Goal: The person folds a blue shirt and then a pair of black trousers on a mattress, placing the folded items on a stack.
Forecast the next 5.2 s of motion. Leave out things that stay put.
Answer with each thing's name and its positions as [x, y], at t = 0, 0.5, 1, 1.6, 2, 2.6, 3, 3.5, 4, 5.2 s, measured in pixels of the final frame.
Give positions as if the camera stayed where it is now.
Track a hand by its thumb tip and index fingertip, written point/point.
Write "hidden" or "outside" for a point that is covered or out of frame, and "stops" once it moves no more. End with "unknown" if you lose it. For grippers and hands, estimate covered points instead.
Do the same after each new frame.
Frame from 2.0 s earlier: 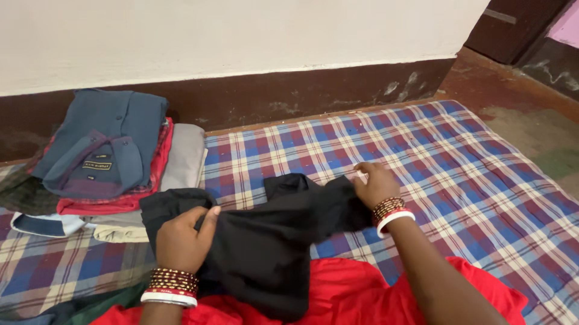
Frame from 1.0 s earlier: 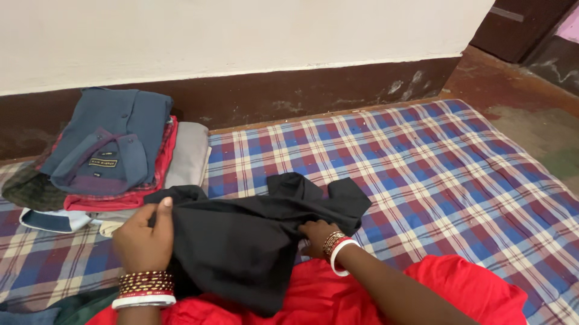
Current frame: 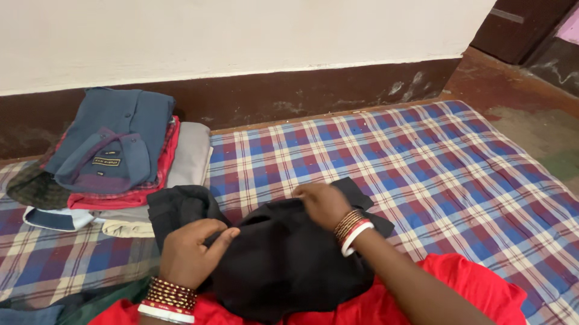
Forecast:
black trousers: [270, 251] [264, 259] [265, 251] [262, 256] [260, 255] [266, 245] [257, 247] [272, 266] [258, 245] [263, 259]
left hand: [234, 228]/[222, 227] [243, 235]/[231, 235] [217, 214]/[205, 213] [210, 214]/[199, 214] [204, 213]/[192, 215] [200, 207]/[190, 211] [209, 205]/[195, 200] [282, 237]/[264, 230] [242, 214]/[231, 215] [247, 237]/[240, 227]
right hand: [304, 196]/[297, 193] [267, 235]/[270, 210] [300, 190]/[296, 187] [304, 229]/[287, 227] [305, 225]/[300, 225] [309, 198]/[312, 191] [291, 211]/[290, 205] [275, 237]/[273, 224] [339, 191]/[335, 186] [337, 226]/[333, 217]

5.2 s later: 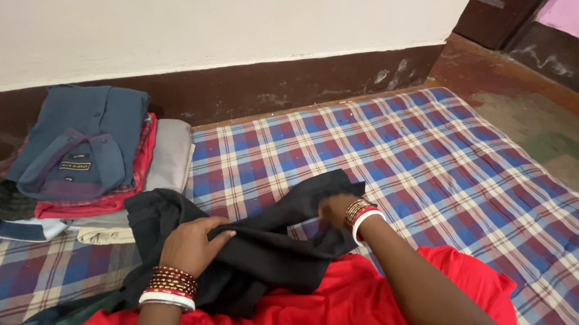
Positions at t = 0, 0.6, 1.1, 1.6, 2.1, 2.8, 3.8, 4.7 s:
black trousers: [252, 255] [252, 251] [247, 246] [246, 250] [235, 246] [231, 246] [251, 243] [246, 242]
left hand: [233, 233]/[226, 223] [225, 233]/[217, 223] [201, 221]/[191, 217] [210, 229]/[202, 221] [191, 222]/[179, 216] [185, 221]/[172, 215] [239, 208]/[237, 203] [233, 194]/[227, 197]
right hand: [326, 218]/[322, 208] [348, 218]/[346, 216] [347, 228]/[349, 218] [329, 206]/[334, 201] [309, 190]/[301, 183] [318, 245]/[316, 233] [307, 226]/[301, 208] [302, 205]/[287, 193]

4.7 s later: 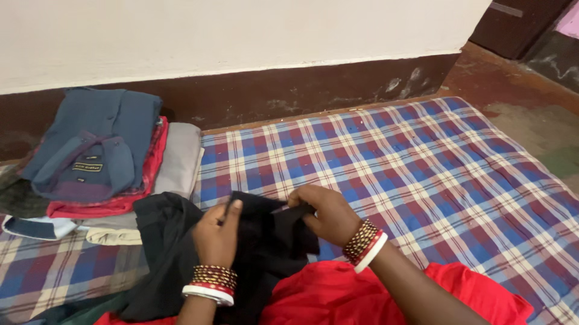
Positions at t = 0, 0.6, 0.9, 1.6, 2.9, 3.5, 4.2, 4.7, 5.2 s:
black trousers: [249, 251] [201, 256] [219, 252] [230, 258] [242, 252] [257, 261] [304, 240] [265, 241] [314, 236]
left hand: [237, 201]/[231, 204] [278, 212]/[280, 205] [304, 210]/[298, 203] [302, 188]/[293, 174] [295, 199]/[288, 195] [344, 193]/[343, 185] [269, 216]/[262, 211] [332, 205]/[325, 204] [275, 232]/[258, 208]
right hand: [306, 214]/[291, 202] [295, 212]/[288, 206] [309, 201]/[310, 192] [346, 183]/[345, 173] [385, 157]/[396, 141] [338, 199]/[338, 190] [392, 163]/[405, 168] [329, 229]/[312, 207] [359, 205]/[352, 190]

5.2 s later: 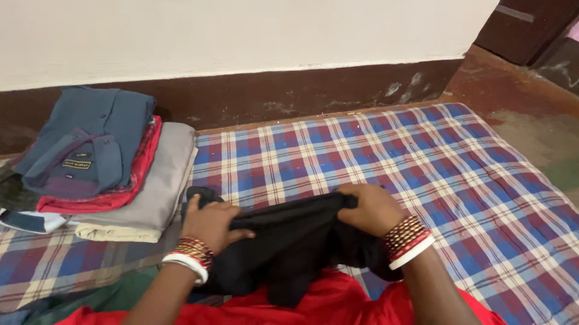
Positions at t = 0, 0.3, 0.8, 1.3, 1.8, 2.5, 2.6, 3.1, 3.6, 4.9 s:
black trousers: [288, 242] [287, 237] [303, 140] [304, 187] [312, 211] [316, 206] [316, 206] [316, 206] [316, 206] [320, 201]
left hand: [255, 235]/[241, 210] [215, 236]/[213, 204] [214, 152]/[211, 126] [222, 231]/[233, 220] [246, 270]/[240, 252] [270, 221]/[253, 200] [272, 218]/[254, 197] [271, 217]/[255, 197] [269, 218]/[255, 197] [234, 224]/[238, 245]
right hand: [340, 212]/[334, 197] [362, 211]/[357, 200] [396, 130]/[401, 118] [364, 213]/[362, 204] [385, 216]/[391, 210] [332, 213]/[342, 195] [336, 203]/[346, 185] [331, 181]/[337, 181] [277, 216]/[277, 195] [286, 170]/[287, 165]

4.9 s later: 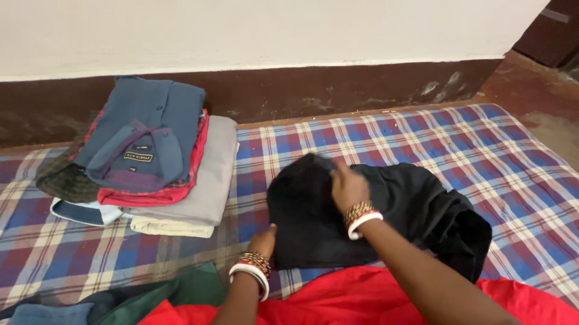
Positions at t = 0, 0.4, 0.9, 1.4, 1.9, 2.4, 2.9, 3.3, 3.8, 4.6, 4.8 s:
black trousers: [375, 206] [368, 211] [371, 213] [370, 213] [359, 215] [354, 216] [353, 214] [359, 212] stops
left hand: [270, 223]/[271, 244] [272, 230]/[273, 247] [277, 232]/[268, 229] [290, 239]/[270, 237] [271, 237]/[249, 214] [295, 254]/[290, 225] [296, 249]/[284, 222] [296, 230]/[287, 208] [290, 228]/[278, 206] stops
right hand: [333, 172]/[333, 166] [312, 250]/[294, 233] [317, 259]/[308, 238] [320, 269]/[318, 253] [296, 277]/[295, 262] [387, 260]/[382, 252] [369, 234]/[371, 236] [332, 244]/[331, 221] [294, 227]/[294, 209] [352, 186]/[365, 175] [289, 226]/[290, 208]

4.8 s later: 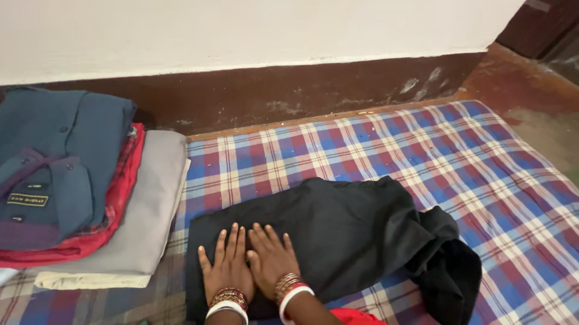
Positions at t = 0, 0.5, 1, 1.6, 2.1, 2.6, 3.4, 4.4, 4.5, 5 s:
black trousers: [331, 237] [331, 237] [331, 237] [331, 237] [331, 237] [331, 237] [331, 237] [331, 237] [309, 258] [321, 236]
left hand: [253, 256]/[241, 226] [271, 257]/[256, 226] [266, 228]/[241, 204] [245, 257]/[213, 232] [241, 261]/[214, 233] [244, 259]/[213, 233] [239, 314]/[216, 271] [209, 236]/[208, 204] [222, 246]/[217, 223] [219, 249]/[189, 214]
right hand: [249, 253]/[252, 230] [312, 239]/[325, 216] [311, 239]/[324, 217] [312, 236]/[323, 215] [233, 245]/[239, 215] [277, 240]/[288, 211] [314, 296]/[320, 263] [367, 246]/[365, 240] [376, 239]/[379, 228] [392, 226]/[427, 216]

